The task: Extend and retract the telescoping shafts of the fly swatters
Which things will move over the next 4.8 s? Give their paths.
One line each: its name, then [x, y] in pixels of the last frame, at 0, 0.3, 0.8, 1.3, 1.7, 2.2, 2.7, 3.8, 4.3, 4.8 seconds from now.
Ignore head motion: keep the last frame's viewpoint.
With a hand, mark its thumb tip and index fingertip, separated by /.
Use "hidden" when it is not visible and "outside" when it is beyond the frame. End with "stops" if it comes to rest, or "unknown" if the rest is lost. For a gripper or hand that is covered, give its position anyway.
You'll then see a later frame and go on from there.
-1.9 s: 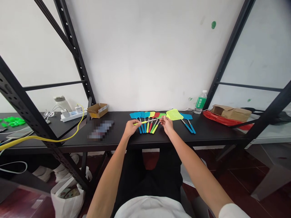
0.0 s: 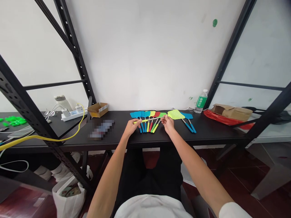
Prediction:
left hand: [141, 120]/[141, 125] [142, 120]/[140, 128] [141, 122]/[140, 123] [140, 119]/[140, 127] [142, 123]/[140, 122] [142, 121]/[139, 130] [143, 123]/[141, 123] [142, 123]/[140, 124] [142, 123]/[140, 123] [140, 120]/[140, 128]

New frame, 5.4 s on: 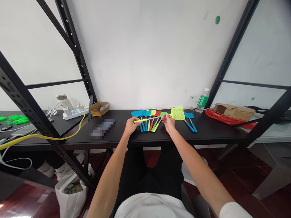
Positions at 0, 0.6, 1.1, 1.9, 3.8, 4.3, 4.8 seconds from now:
left hand: [142, 121]/[140, 122] [140, 118]/[138, 125] [141, 120]/[139, 122] [137, 116]/[137, 123] [139, 119]/[139, 123] stops

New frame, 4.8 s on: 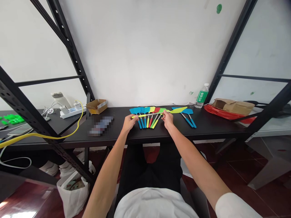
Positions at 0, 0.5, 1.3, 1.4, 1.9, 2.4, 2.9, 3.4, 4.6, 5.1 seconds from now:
left hand: [138, 116]/[138, 120] [139, 117]/[139, 118] [142, 121]/[142, 120] stops

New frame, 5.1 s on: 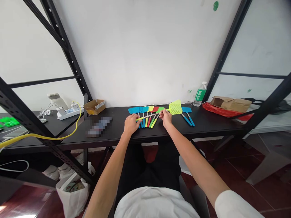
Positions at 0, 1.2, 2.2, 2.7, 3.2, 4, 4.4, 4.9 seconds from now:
yellow-green telescoping fly swatter: [157, 114] [155, 113] [156, 111] [159, 118] stops
left hand: [141, 119]/[139, 119] [128, 112]/[131, 121] [131, 116]/[132, 115] [131, 123]/[132, 126] [129, 124]/[129, 123] [134, 127]/[134, 132] [135, 130]/[133, 128] [130, 123]/[128, 134]
right hand: [163, 106]/[161, 112] [166, 106]/[163, 111] [166, 106]/[162, 111] [168, 112]/[166, 116] [168, 114]/[164, 118] [169, 114]/[166, 118] [170, 114]/[167, 118] [172, 113]/[169, 117]

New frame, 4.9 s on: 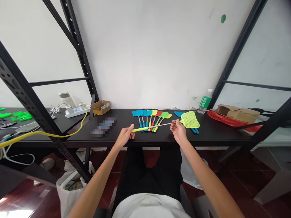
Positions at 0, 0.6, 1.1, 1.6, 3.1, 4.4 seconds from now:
left hand: [134, 126]/[132, 136] [135, 127]/[134, 139] [136, 128]/[133, 139] [136, 129]/[136, 136] [134, 129]/[134, 128] [143, 134]/[145, 133]

